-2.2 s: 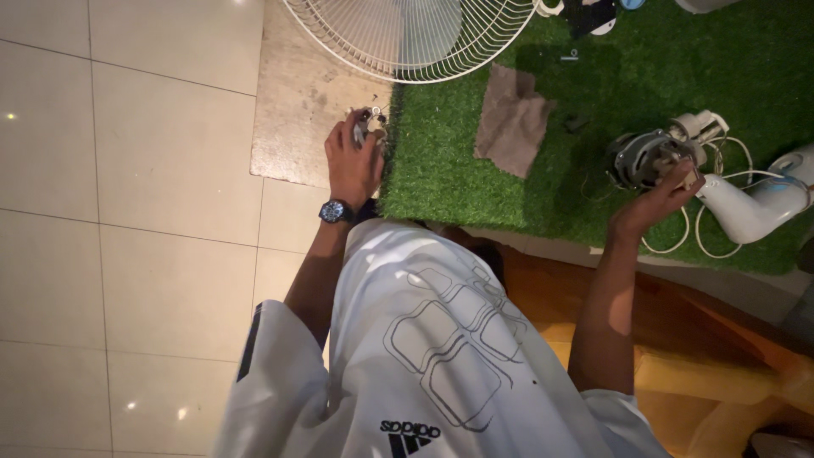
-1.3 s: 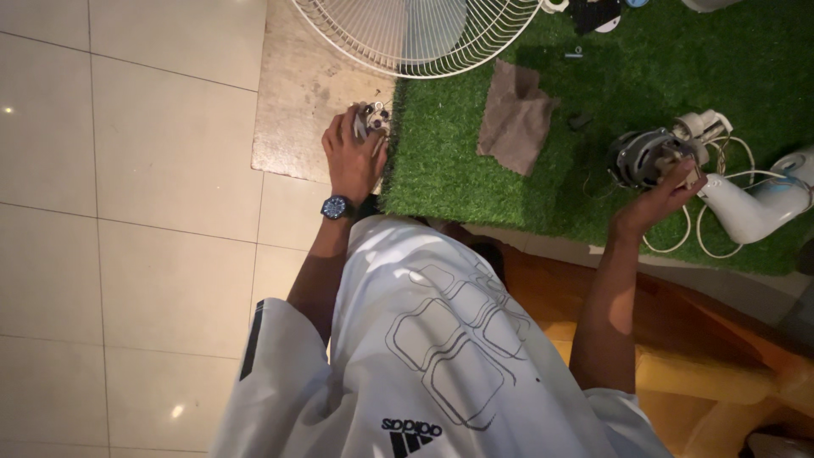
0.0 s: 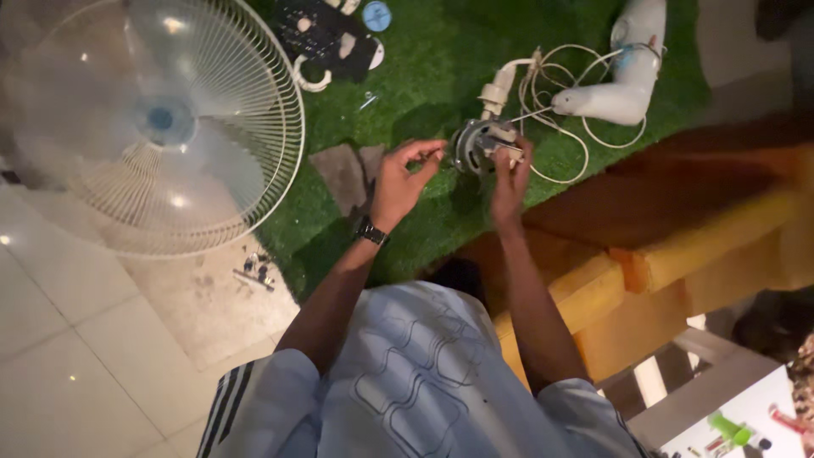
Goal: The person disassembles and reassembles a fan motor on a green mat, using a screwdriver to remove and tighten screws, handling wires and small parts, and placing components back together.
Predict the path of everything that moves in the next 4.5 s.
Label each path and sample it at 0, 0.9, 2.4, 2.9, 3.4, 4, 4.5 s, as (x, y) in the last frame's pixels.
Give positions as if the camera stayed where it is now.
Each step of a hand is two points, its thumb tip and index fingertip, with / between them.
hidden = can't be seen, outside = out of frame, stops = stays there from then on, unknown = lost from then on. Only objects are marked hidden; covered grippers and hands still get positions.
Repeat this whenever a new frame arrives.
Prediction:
small screw: (446, 145) (465, 138) (465, 137) (465, 134) (471, 134) (474, 136) hidden
left hand: (440, 157)/(442, 142) (459, 148)/(461, 133) (458, 138)/(455, 132) (459, 138)/(459, 134) (465, 138)/(469, 134) (467, 143)/(472, 135) (470, 145)/(455, 149)
right hand: (505, 152)/(510, 134) (493, 151)/(505, 127) (482, 150)/(496, 125) (485, 150)/(496, 127) (489, 151)/(498, 126) stops

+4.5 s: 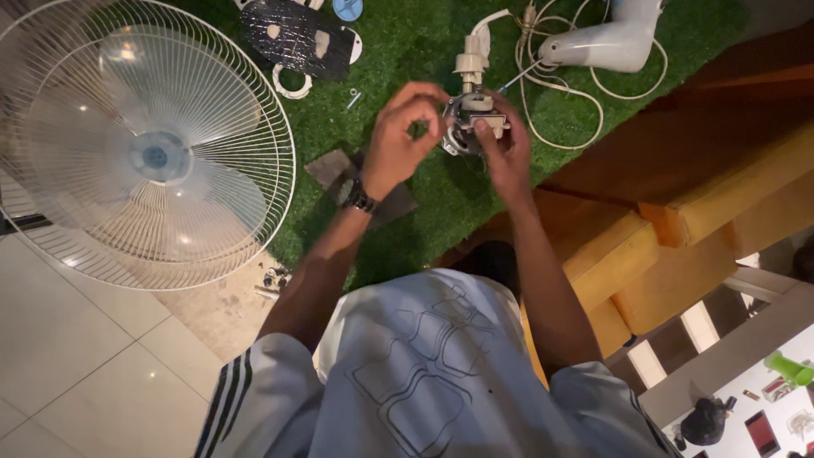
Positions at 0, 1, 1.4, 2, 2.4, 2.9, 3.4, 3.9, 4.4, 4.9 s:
green-handled screwdriver: (505, 87) (505, 87) (522, 85) (613, 116) (596, 126) (544, 120) (505, 123) (500, 126) (472, 104) (449, 96)
left hand: (449, 124)/(433, 132) (486, 144)/(492, 92) (485, 147)/(481, 84) (493, 155)/(487, 91) (492, 159)/(489, 94) (487, 166)/(486, 107) (487, 162)/(481, 101) (490, 162)/(481, 100) (483, 139)/(467, 80) (488, 144)/(465, 80)
right hand: (480, 126)/(485, 96) (530, 115)/(529, 103) (491, 121)/(488, 102) (602, 116)/(621, 102) (615, 128)/(658, 105) (539, 120)/(572, 100) (489, 128)/(517, 99) (486, 134)/(518, 104) (467, 126)/(476, 95) (440, 127)/(453, 83)

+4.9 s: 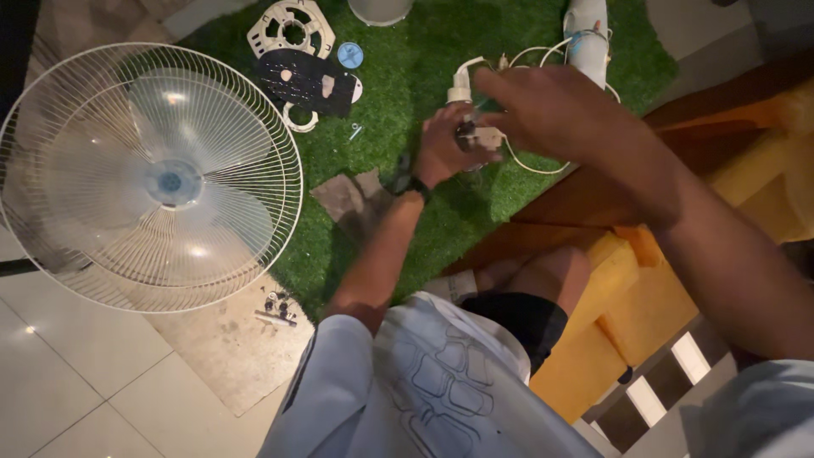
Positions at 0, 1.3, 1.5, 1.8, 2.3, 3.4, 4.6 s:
metal fan motor with white gearbox: (477, 135) (515, 203) stops
green-handled screwdriver: (482, 104) (568, 243) (559, 247) (547, 242) (548, 246) (539, 251) (536, 253)
left hand: (498, 160)/(475, 109) (507, 232)/(518, 203) (506, 232)/(532, 181) (528, 175)/(520, 182) stops
right hand: (477, 128)/(486, 93) (573, 257)/(588, 258) (563, 265)/(569, 248) (547, 258)/(559, 239) (548, 252)/(556, 255) (538, 258)/(547, 259) (546, 247)/(527, 264)

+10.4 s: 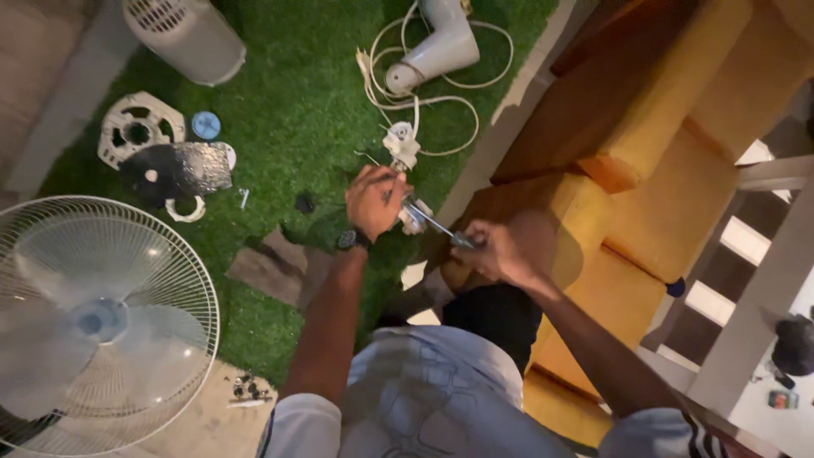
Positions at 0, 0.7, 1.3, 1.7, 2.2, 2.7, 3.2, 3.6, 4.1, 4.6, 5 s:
right hand: (454, 249)/(464, 247) (460, 244)/(466, 225) (454, 241)/(464, 231) (450, 247)/(457, 245) (462, 232)/(460, 251) (457, 249)/(468, 235) (456, 240)/(462, 233) (453, 231)/(459, 243) (458, 229)/(461, 239) (484, 256)/(460, 234) (465, 227)/(468, 248)

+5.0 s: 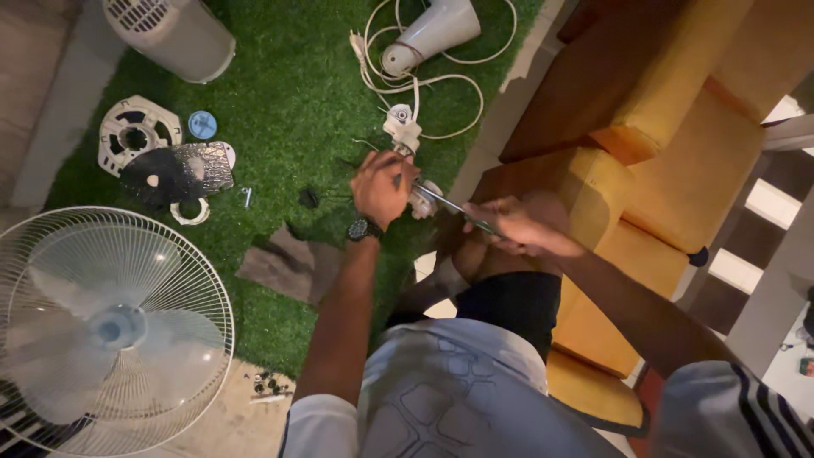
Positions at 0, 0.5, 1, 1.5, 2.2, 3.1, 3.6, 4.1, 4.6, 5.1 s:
metal fan motor with white gearbox: (415, 192) (411, 190) (411, 191) (412, 193) (418, 194) (419, 190) (422, 189) (423, 180) (408, 143) (390, 109)
green-handled screwdriver: (468, 216) (465, 212) (466, 212) (468, 216) (470, 213) (476, 206) (482, 206) (550, 219) (518, 192) (471, 156)
left hand: (410, 162)/(413, 170) (405, 159)/(411, 170) (407, 160)/(412, 170) (410, 163)/(413, 169) (414, 163)/(413, 168) (418, 163)/(415, 168) (427, 163)/(421, 153) (417, 184)/(435, 155) (401, 174)/(406, 120) (388, 148)/(383, 85)
right hand: (471, 210)/(474, 231) (465, 229)/(485, 219) (466, 227)/(475, 225) (482, 230)/(456, 219) (472, 221)/(479, 226) (468, 210)/(470, 209) (487, 214)/(487, 212) (550, 222)/(539, 236) (526, 216)/(528, 199) (480, 171)/(483, 155)

